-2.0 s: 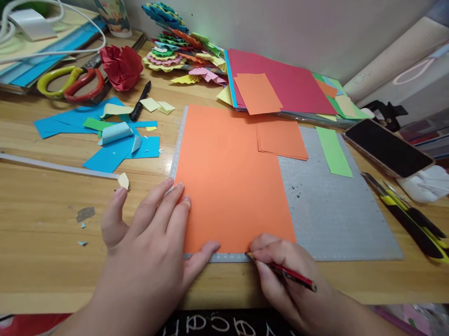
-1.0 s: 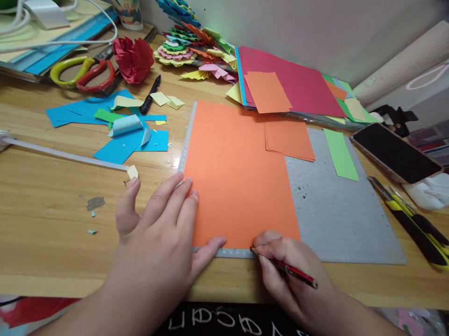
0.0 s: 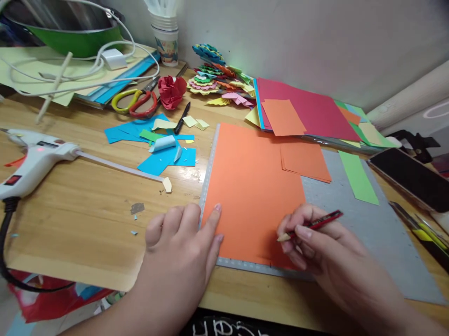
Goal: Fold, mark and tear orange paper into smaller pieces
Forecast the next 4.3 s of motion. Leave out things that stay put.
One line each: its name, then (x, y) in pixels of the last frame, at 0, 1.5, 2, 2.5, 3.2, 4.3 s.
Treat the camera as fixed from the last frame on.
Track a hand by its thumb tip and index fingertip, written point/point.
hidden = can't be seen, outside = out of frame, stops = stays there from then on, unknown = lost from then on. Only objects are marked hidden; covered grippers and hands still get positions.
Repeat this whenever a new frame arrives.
red and black pencil: (312, 226) (224, 171) (225, 169) (223, 171) (224, 172) (426, 242)
left hand: (213, 232)/(219, 211) (211, 230)/(216, 209) (213, 233)/(217, 211) (213, 233)/(215, 210) (216, 234)/(217, 211) (203, 265)/(205, 224)
right hand: (289, 224)/(289, 231) (211, 180)/(215, 180) (212, 178)/(216, 178) (211, 179)/(214, 180) (212, 181)/(214, 181) (401, 231)/(393, 225)

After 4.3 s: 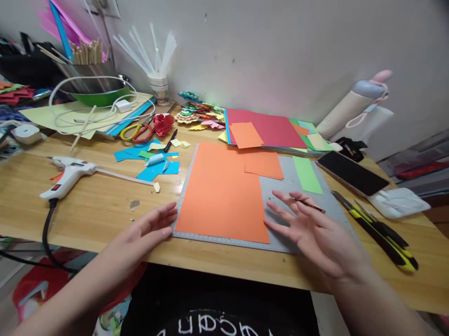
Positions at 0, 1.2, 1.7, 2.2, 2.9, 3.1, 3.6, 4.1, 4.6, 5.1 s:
large orange paper sheet: (223, 189) hidden (222, 191) (220, 193) (228, 176) (226, 176) (225, 178) (225, 176) (217, 191) (217, 191)
red and black pencil: (307, 203) (364, 265) hidden hidden hidden (283, 179) (278, 178) (278, 177) (281, 186) (281, 190)
right hand: (295, 199)/(294, 197) (328, 243)/(319, 249) unknown

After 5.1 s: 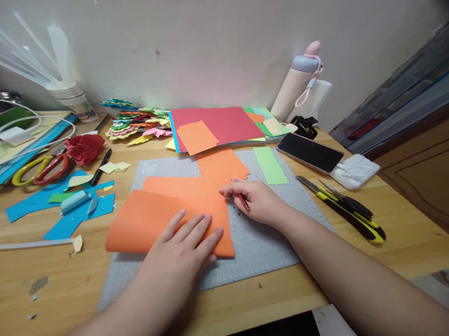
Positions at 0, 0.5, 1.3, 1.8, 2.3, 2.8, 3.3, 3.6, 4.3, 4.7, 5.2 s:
left hand: (215, 251)/(222, 232) (216, 249)/(222, 231) (217, 253)/(223, 234) (216, 252)/(223, 234) (216, 252)/(223, 234) (216, 252)/(223, 234) (217, 252)/(222, 235) (217, 252)/(223, 235) (218, 254)/(224, 234) (224, 231)/(221, 232) (228, 230)/(227, 210)
right hand: (237, 198)/(225, 201) (237, 197)/(225, 201) (239, 197)/(227, 199) (242, 200)/(239, 209) (241, 200)/(240, 211) (241, 199)/(239, 210) (241, 200)/(240, 209) (242, 197)/(239, 206) (241, 199)/(237, 208) (241, 198)/(238, 207) (241, 194)/(238, 201)

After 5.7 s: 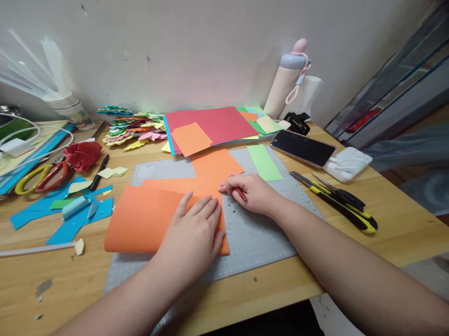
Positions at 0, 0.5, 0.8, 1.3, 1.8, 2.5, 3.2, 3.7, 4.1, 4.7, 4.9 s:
red and black pencil: (240, 193) (240, 193) (239, 194) (239, 190) (238, 203) (239, 204) (238, 203) (238, 201) (239, 194) stops
left hand: (222, 227)/(223, 207) (222, 227)/(222, 208) (222, 228)/(223, 208) (222, 227)/(223, 208) (222, 238)/(224, 240) (208, 279)/(226, 254) (209, 279)/(226, 253) (211, 278)/(226, 252) stops
right hand: (235, 191)/(233, 199) (235, 192)/(232, 199) (232, 193)/(228, 196) (231, 189)/(233, 189) (237, 202)/(231, 204) (236, 201)/(231, 204) (235, 200)/(234, 202) (235, 199)/(233, 202) (237, 195)/(238, 196) stops

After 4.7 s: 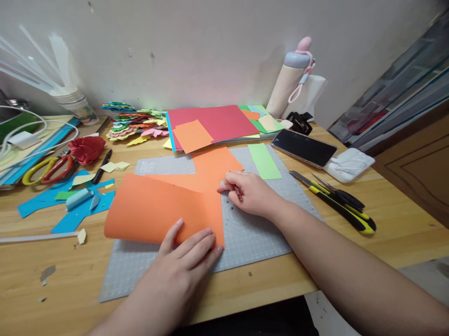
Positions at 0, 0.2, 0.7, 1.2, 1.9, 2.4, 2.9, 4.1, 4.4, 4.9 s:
red and black pencil: (238, 189) (238, 189) (237, 190) (238, 190) (238, 190) (238, 190) (238, 195) (238, 198) (233, 199) (219, 219)
left hand: (208, 269)/(225, 248) (208, 269)/(224, 248) (207, 267)/(224, 248) (207, 266)/(224, 247) (210, 270)/(225, 249) (209, 269)/(225, 249) (208, 269)/(225, 250) (208, 269)/(225, 251) (209, 269)/(226, 250) (219, 265)/(222, 254)
right hand: (234, 192)/(235, 194) (234, 191)/(235, 193) (234, 192)/(235, 194) (234, 192)/(234, 193) (234, 192)/(234, 193) (235, 191)/(235, 192) (235, 194)/(233, 197) (235, 196)/(231, 200) (231, 199)/(227, 200) (219, 210)/(218, 216)

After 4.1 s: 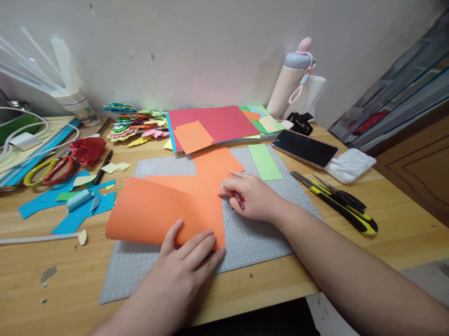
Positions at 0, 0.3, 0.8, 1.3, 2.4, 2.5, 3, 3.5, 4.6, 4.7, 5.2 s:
large orange paper sheet: (168, 211) (169, 211) (166, 208) (172, 216) (174, 217) (175, 216) (176, 217) (180, 218) (180, 219) (180, 218) (178, 215)
red and black pencil: (239, 199) (234, 200) (220, 220) (222, 218) (221, 222) (221, 221) (223, 197) (216, 192) (221, 197) (221, 196) (220, 191)
left hand: (209, 271)/(226, 252) (210, 270)/(227, 251) (220, 266)/(223, 255) (174, 266)/(172, 276) (83, 269)/(88, 263) (106, 256)/(112, 235) (173, 250)/(176, 211) (174, 251)/(176, 211) (170, 243)/(175, 211) (168, 237)/(175, 211) (173, 227)/(188, 209)
right hand: (236, 197)/(231, 201) (231, 200)/(228, 201) (220, 211)/(219, 217) (223, 210)/(221, 215) (222, 208)/(221, 216) (222, 209)/(220, 216) (214, 198)/(216, 197) (206, 195)/(213, 194) (211, 196)/(215, 198) (210, 196)/(214, 198) (213, 194)/(217, 195)

